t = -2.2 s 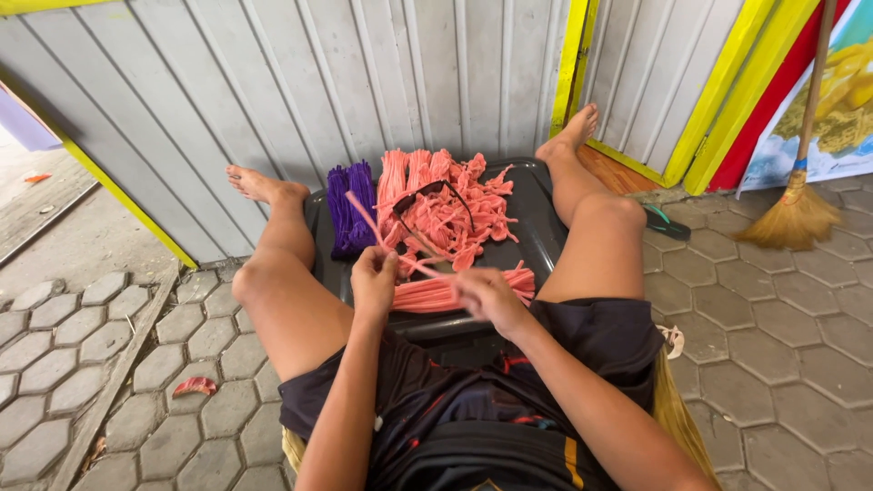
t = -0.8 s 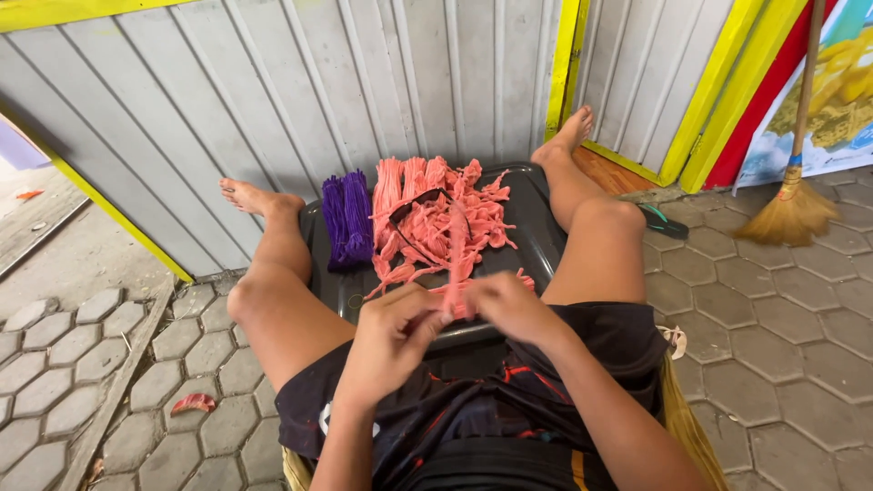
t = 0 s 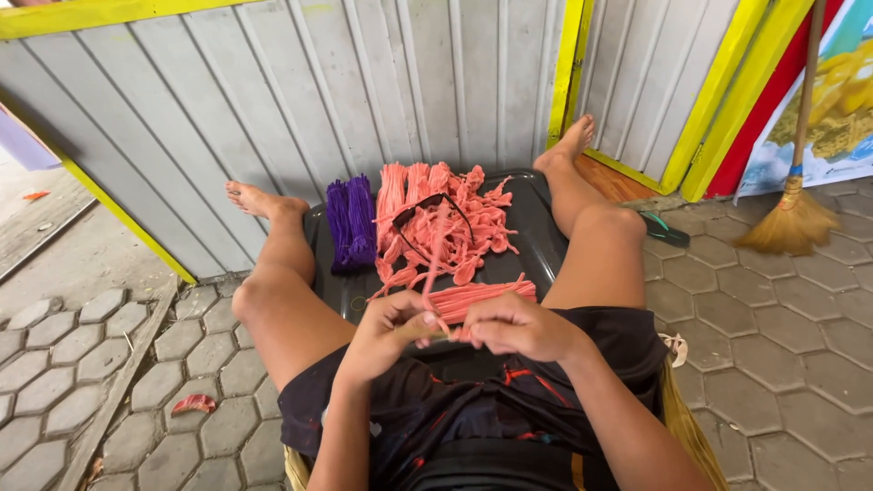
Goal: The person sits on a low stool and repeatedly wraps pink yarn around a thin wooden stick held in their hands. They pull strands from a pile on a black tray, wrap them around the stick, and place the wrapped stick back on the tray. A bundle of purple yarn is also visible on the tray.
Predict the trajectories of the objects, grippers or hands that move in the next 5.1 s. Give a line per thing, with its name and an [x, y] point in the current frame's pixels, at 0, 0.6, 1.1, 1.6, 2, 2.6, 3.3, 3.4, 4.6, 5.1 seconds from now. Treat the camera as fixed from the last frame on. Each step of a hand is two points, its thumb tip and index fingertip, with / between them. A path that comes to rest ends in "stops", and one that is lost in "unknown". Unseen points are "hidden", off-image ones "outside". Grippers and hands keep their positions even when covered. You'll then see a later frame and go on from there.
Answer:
thin wooden stick: [445, 329] [450, 291] [455, 303] [460, 316] [450, 258] [469, 307] [492, 364] [489, 380] [491, 328] [519, 371]
pink fuzzy yarn strand: [431, 286] [418, 279] [483, 331] [427, 285] [460, 274] [436, 286] [492, 374] [489, 384] [512, 319] [482, 370]
left hand: [436, 319]/[440, 318] [439, 309]/[442, 308] [458, 344]/[463, 346] [449, 303]/[456, 302] [445, 262]/[450, 277] [486, 311]/[488, 313] [423, 328]/[450, 309] [432, 323]/[451, 312] [465, 346]/[478, 349] [445, 346]/[457, 341]
right hand: [474, 331]/[475, 350] [478, 297]/[483, 322] [489, 337]/[488, 353] [473, 314]/[485, 347] [476, 283]/[469, 278] [489, 307]/[484, 308] [495, 374]/[511, 377] [494, 389]/[502, 392] [510, 316]/[510, 309] [481, 374]/[491, 367]

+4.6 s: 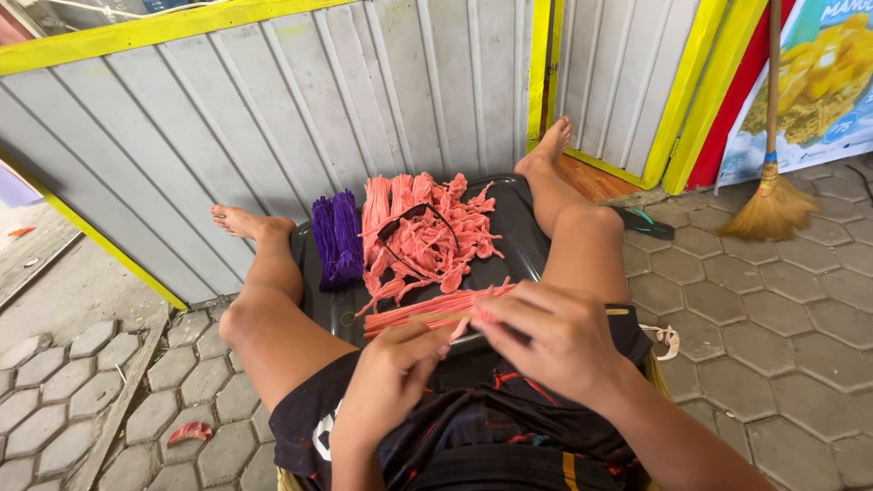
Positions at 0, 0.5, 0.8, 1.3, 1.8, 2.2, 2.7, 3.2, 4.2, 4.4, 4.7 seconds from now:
thin wooden stick: [461, 329] [486, 367] [487, 348] [490, 348] [497, 337] [489, 340] [538, 376] [482, 327] [456, 306] [457, 305] [462, 301]
pink fuzzy yarn strand: [480, 318] [452, 370] [456, 360] [460, 366] [467, 349] [475, 360] [531, 410] [494, 367] [449, 332] stops
left hand: [440, 349]/[453, 350] [417, 350]/[428, 344] [433, 367]/[440, 364] [439, 357]/[448, 358] [437, 353]/[422, 370] [450, 344]/[458, 352] [494, 424]/[494, 427] [468, 338]/[474, 350] [409, 305]/[421, 323] [413, 304]/[425, 318] [413, 305]/[412, 301]
right hand: [476, 315]/[475, 308] [450, 373]/[459, 365] [457, 353]/[471, 353] [469, 366]/[475, 371] [468, 349]/[493, 366] [476, 353]/[464, 348] [521, 406]/[535, 408] [487, 334]/[498, 350] [455, 314]/[434, 301] [464, 305]/[440, 299] [465, 306]/[461, 297]

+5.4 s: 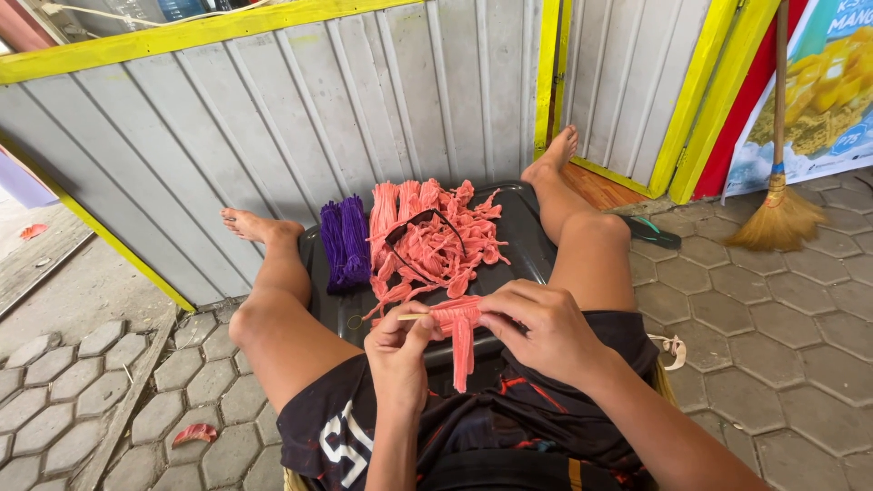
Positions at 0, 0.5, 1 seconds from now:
thin wooden stick: [480, 314] [504, 316] [486, 296]
pink fuzzy yarn strand: [462, 344] [477, 352] [484, 347]
left hand: [432, 315]/[432, 315] [465, 327]/[462, 318] [468, 334]/[473, 336]

